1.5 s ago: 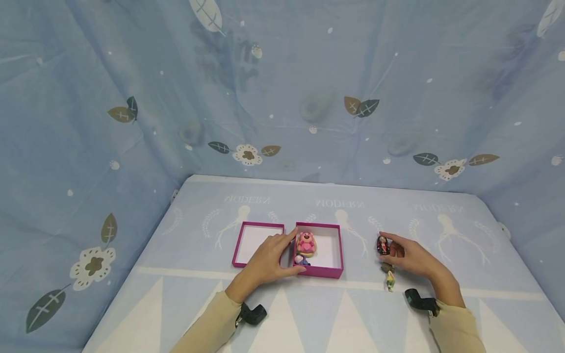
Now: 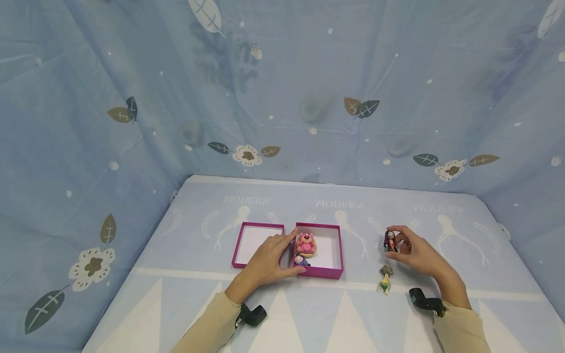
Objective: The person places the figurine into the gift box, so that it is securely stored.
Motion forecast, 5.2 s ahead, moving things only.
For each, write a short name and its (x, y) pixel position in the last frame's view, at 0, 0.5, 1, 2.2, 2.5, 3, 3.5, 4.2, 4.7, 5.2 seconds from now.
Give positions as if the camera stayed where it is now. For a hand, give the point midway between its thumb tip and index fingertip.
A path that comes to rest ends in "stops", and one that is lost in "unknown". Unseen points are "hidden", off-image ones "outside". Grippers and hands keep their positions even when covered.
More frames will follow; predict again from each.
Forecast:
black-haired figurine in dark and red robe: (390, 241) (390, 240) (385, 237) (364, 235) (350, 233) (336, 238) (332, 240) (326, 243) stops
right hand: (385, 242) (384, 242) (379, 239) (360, 238) (346, 236) (330, 241) (326, 243) (321, 246) stops

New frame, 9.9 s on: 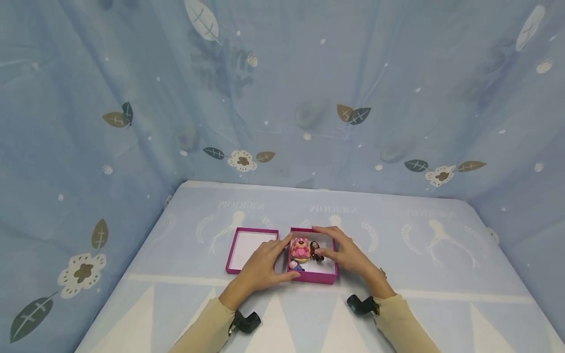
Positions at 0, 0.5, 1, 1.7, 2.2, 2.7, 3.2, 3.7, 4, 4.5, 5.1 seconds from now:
right hand: (312, 241) (313, 240) (313, 239) (314, 239) (338, 241) (366, 261) (372, 277) stops

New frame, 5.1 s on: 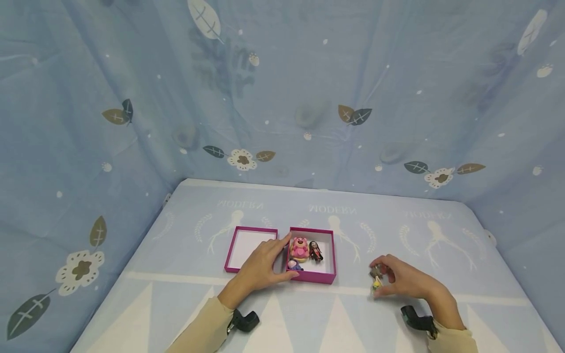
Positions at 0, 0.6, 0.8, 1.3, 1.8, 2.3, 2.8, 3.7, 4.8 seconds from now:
brown-haired figurine in yellow and green: (376, 277) (378, 277) (378, 277) (378, 273) (375, 271) (368, 270) (356, 261) (332, 254) (323, 258)
right hand: (371, 280) (371, 282) (370, 281) (370, 277) (367, 274) (361, 272) (349, 265) (325, 258) (316, 261)

